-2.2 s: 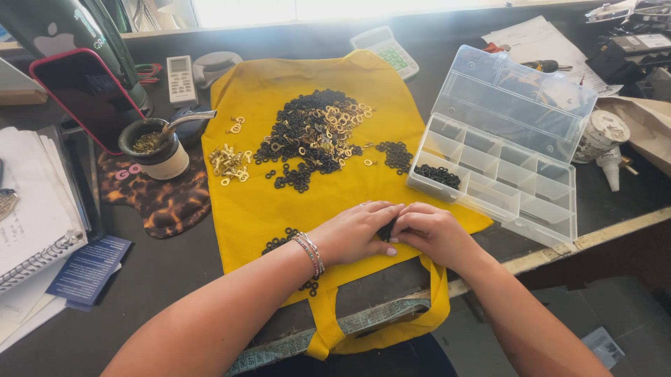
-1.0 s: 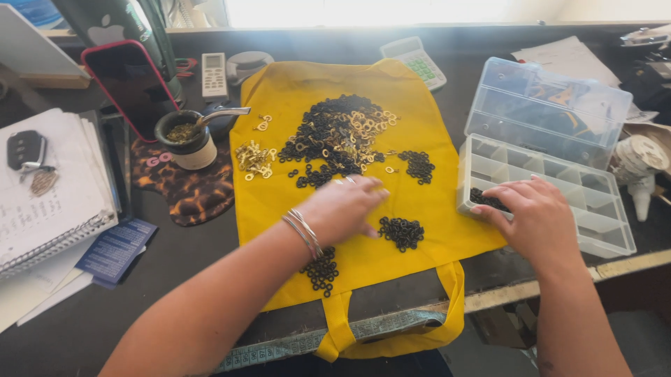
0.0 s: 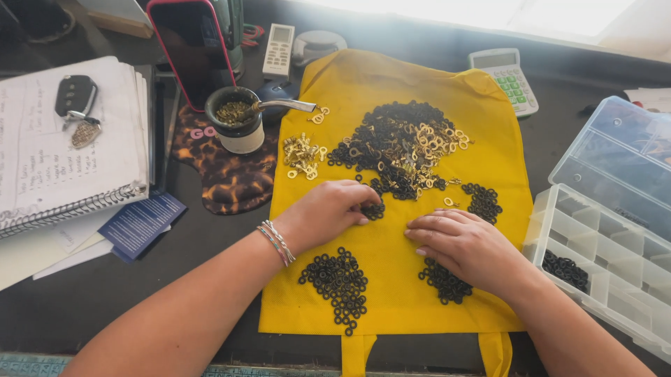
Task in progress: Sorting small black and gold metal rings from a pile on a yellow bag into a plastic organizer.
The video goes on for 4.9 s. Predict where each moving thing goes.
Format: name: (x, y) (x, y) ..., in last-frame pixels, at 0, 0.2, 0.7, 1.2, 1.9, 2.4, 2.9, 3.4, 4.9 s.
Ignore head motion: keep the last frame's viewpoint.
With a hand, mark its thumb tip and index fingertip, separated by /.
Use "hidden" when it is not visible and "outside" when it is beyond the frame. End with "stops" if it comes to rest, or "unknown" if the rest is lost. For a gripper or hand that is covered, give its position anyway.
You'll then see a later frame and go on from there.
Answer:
small cluster of black rings: (372, 208) (384, 216) (383, 218) (385, 222) (387, 220) (389, 216) (387, 216) (388, 217) (391, 232)
left hand: (366, 216)/(377, 202) (375, 227)/(397, 205) (375, 220)/(383, 206) (377, 227)/(387, 213) (380, 240)/(396, 214) (376, 226)/(391, 206) (376, 227)/(392, 202) (375, 226)/(393, 205) (365, 247)/(395, 208)
right hand: (415, 250)/(409, 236) (420, 243)/(409, 231) (403, 257)/(385, 236) (424, 247)/(406, 232) (446, 247)/(419, 241) (436, 259)/(413, 255) (426, 229)/(400, 218) (436, 235)/(408, 224) (443, 239)/(419, 233)

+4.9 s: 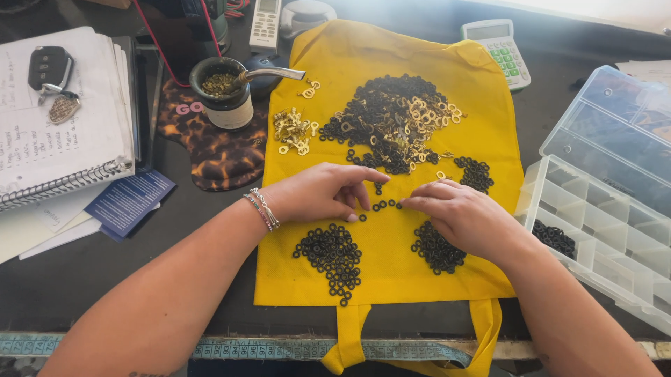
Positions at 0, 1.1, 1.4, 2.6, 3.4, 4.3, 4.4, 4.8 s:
left hand: (356, 220)/(384, 181) (345, 219)/(377, 183) (350, 219)/(377, 191) (356, 200)/(379, 181) (352, 193)/(371, 170) (369, 203)/(375, 180) (374, 211)/(376, 187) (375, 232)/(377, 217)
right hand: (432, 211)/(409, 206) (418, 223)/(392, 219) (410, 232)/(383, 234) (425, 217)/(392, 213) (407, 228)/(374, 229) (441, 224)/(411, 231) (445, 224)/(416, 233) (430, 215)/(404, 211)

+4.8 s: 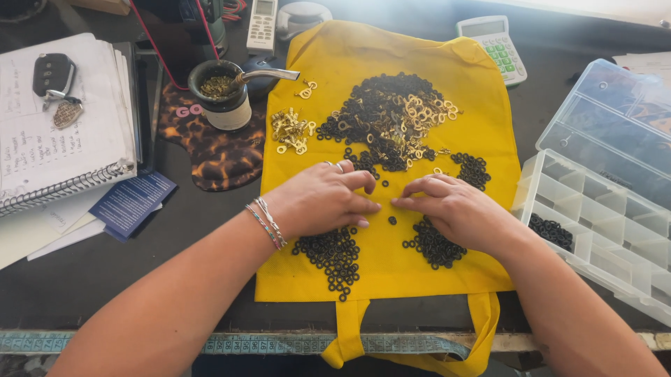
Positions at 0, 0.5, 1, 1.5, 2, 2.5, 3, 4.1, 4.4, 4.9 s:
small bunch of black rings: (363, 163) (363, 163) (363, 163) (363, 163) (363, 163) (365, 166) (374, 174) stops
left hand: (371, 227)/(373, 213) (363, 230)/(369, 213) (359, 216)/(361, 213) (362, 225)/(368, 218) (352, 246)/(360, 242) (360, 189)/(363, 164) (370, 211)/(378, 174) (370, 203)/(377, 188) (372, 206)/(382, 194) (362, 184)/(368, 171)
right hand: (426, 210)/(401, 206) (417, 220)/(393, 223) (406, 221)/(388, 221) (416, 220)/(397, 221) (423, 199)/(399, 185) (446, 212)/(419, 220) (417, 200)/(387, 189) (408, 203)/(405, 198) (397, 200)/(395, 193) (429, 187)/(428, 182)

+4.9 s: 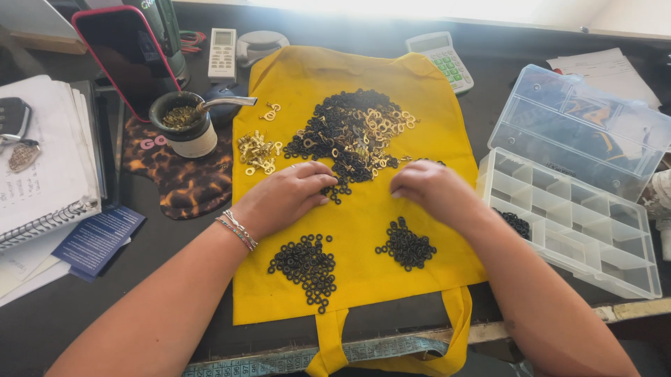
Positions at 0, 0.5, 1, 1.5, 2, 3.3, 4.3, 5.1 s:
small bunch of black rings: (337, 190) (335, 189) (335, 197) (339, 202) (346, 209) hidden hidden hidden
left hand: (329, 198)/(333, 184) (311, 200)/(309, 192) (318, 209)/(337, 186) (332, 211)/(345, 191) (330, 212)/(351, 186) (322, 235)/(345, 203) (320, 252)/(334, 240) (343, 252)/(339, 243)
right hand: (393, 193)/(392, 189) (443, 168)/(434, 161) (390, 195)/(383, 188) (368, 224)/(358, 215) (377, 217)/(358, 211) (378, 242)/(359, 242) (386, 222)/(366, 219) (386, 218)/(359, 212)

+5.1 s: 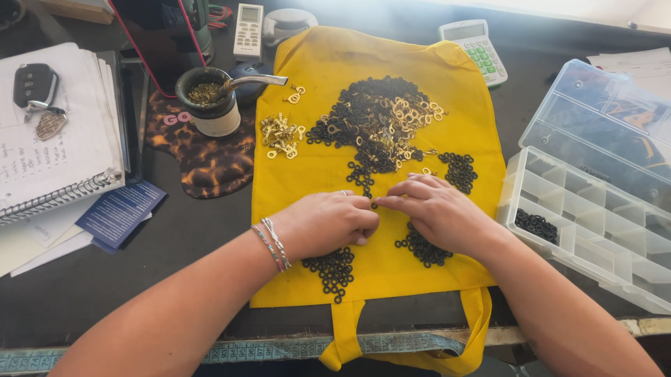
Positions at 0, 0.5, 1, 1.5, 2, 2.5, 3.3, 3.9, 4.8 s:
left hand: (364, 244)/(361, 234) (357, 205)/(360, 190) (355, 219)/(360, 208) (353, 218)/(370, 218) (344, 190)/(364, 188) (350, 210)/(375, 216) (355, 200)/(374, 206) (340, 184)/(357, 191) (325, 199)/(338, 202)
right hand: (410, 212)/(383, 204) (431, 221)/(409, 227) (406, 218)/(382, 210) (383, 238)/(355, 239) (413, 228)/(388, 231) (428, 221)/(403, 220) (417, 199)/(393, 188) (432, 215)/(410, 217) (429, 221)/(407, 218)

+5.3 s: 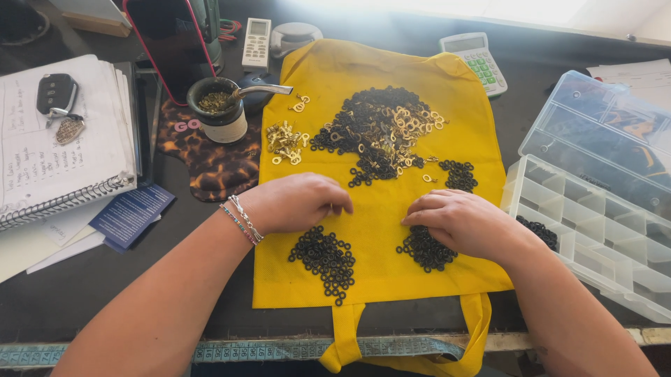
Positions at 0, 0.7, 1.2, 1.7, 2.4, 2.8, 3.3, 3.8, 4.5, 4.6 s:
few black rings: (359, 178) (368, 191) (383, 209) (383, 209) (383, 209) (383, 209) (383, 209) (386, 208) (388, 215) (389, 216)
left hand: (334, 206)/(341, 216) (365, 216)/(373, 198) (359, 211)/(375, 195) (364, 231)/(373, 208) (355, 220)/(356, 207) (359, 229)/(359, 220) (360, 222)/(359, 214) (385, 257)/(386, 230) (382, 245)/(375, 213) (381, 251)/(377, 218)
right hand: (430, 228)/(407, 224) (429, 224)/(409, 218) (430, 197)/(414, 189) (424, 220)/(405, 212) (425, 225)/(405, 220) (418, 222)/(398, 219) (412, 234)/(390, 237) (425, 211)/(401, 203) (429, 208)/(410, 206) (426, 215)/(407, 211)

